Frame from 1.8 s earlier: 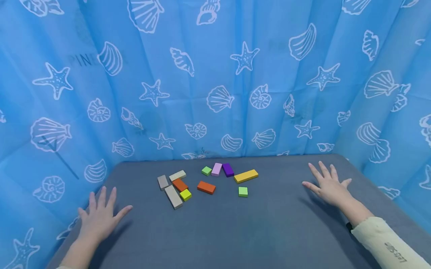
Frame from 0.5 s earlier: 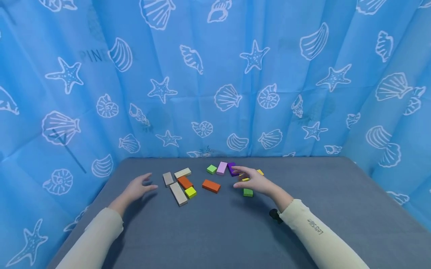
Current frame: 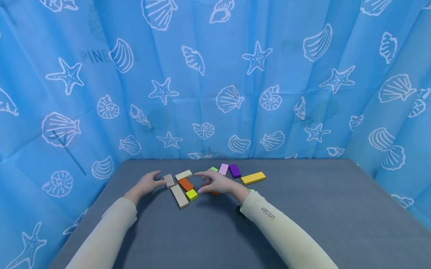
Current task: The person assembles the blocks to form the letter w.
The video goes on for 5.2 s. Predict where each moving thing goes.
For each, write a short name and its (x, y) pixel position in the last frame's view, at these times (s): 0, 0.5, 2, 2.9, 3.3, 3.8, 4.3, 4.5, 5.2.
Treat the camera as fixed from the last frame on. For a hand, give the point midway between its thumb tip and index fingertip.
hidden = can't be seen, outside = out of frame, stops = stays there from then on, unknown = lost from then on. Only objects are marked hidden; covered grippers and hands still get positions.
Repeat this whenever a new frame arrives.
short plain wooden block: (169, 181) (169, 181) (165, 202) (168, 208) stops
long plain wooden block: (180, 196) (180, 196) (180, 196) (180, 196) (180, 196) (179, 196) (181, 193) (183, 194) (187, 210)
left hand: (167, 177) (173, 177) (169, 199) (170, 207) stops
right hand: (201, 183) (184, 188) (180, 190) (180, 191) (180, 192) (182, 194) (184, 192) (185, 187) (189, 200)

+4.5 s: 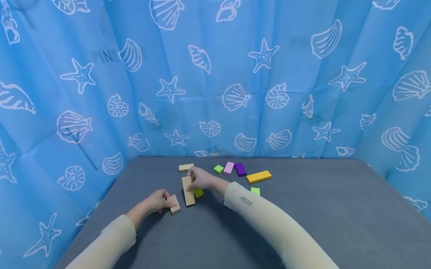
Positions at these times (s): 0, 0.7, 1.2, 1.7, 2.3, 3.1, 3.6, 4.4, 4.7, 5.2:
long plain wooden block: (189, 191) (193, 206) (191, 221) (191, 221) (185, 222) stops
left hand: (176, 203) (178, 200) (178, 200) (178, 200) (178, 200) (178, 201) (180, 198) (185, 210) stops
right hand: (191, 184) (195, 197) (193, 211) (192, 214) (189, 218) (189, 220) (196, 214) (242, 190) (254, 188) (260, 194)

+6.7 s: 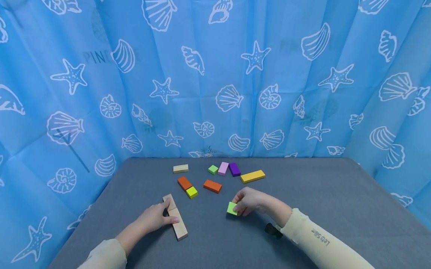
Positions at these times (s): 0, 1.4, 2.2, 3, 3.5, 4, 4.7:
light green square block: (233, 208) (199, 236) (192, 239) stops
right hand: (237, 209) (204, 233) (197, 237) (197, 236) (203, 217) (218, 185) (220, 189)

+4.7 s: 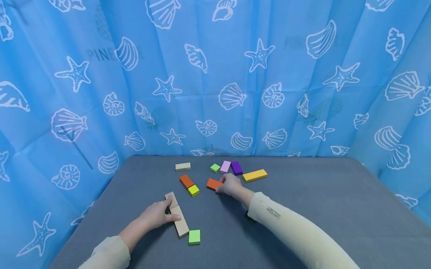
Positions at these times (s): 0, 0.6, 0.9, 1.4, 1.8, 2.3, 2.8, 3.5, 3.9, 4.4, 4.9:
orange rectangular block: (215, 185) (217, 191) (213, 205) (209, 216) (208, 218) stops
orange rectangular block: (187, 181) (187, 181) (187, 181) (187, 181) (187, 181) (187, 181) (187, 181) (187, 181) (187, 181) (188, 179) (203, 176)
right hand: (222, 188) (223, 186) (217, 197) (212, 211) (210, 215) (208, 216) (208, 216) (197, 181) (189, 179) (191, 180) (207, 174)

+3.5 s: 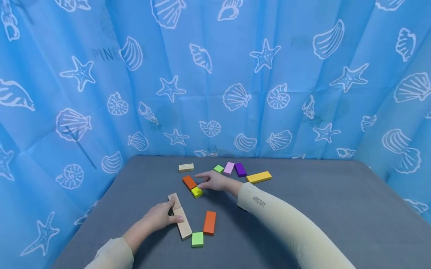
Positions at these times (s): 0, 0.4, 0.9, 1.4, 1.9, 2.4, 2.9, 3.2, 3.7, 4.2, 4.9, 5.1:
orange rectangular block: (189, 182) (189, 182) (191, 180) (206, 177) (215, 190) (214, 200) stops
yellow square block: (197, 192) (197, 192) (197, 192) (197, 192) (197, 192) (197, 192) (197, 192) (197, 192) (197, 192) (197, 192) (200, 189) (207, 186)
right hand: (201, 182) (192, 180) (194, 181) (210, 175) (219, 186) (219, 196) (217, 199) (216, 200) (216, 200) (213, 192) (206, 191) (212, 186)

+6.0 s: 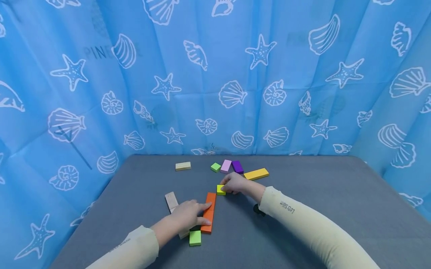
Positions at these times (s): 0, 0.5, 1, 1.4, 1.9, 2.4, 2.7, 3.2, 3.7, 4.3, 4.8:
purple rectangular block: (237, 167) (237, 167) (237, 167) (237, 167) (238, 166) (240, 169) (238, 185) (236, 203) (233, 206) (231, 203) (231, 203)
right hand: (225, 189) (223, 189) (233, 171) (240, 164) (241, 166) (243, 166) (241, 181) (238, 197) (234, 200) stops

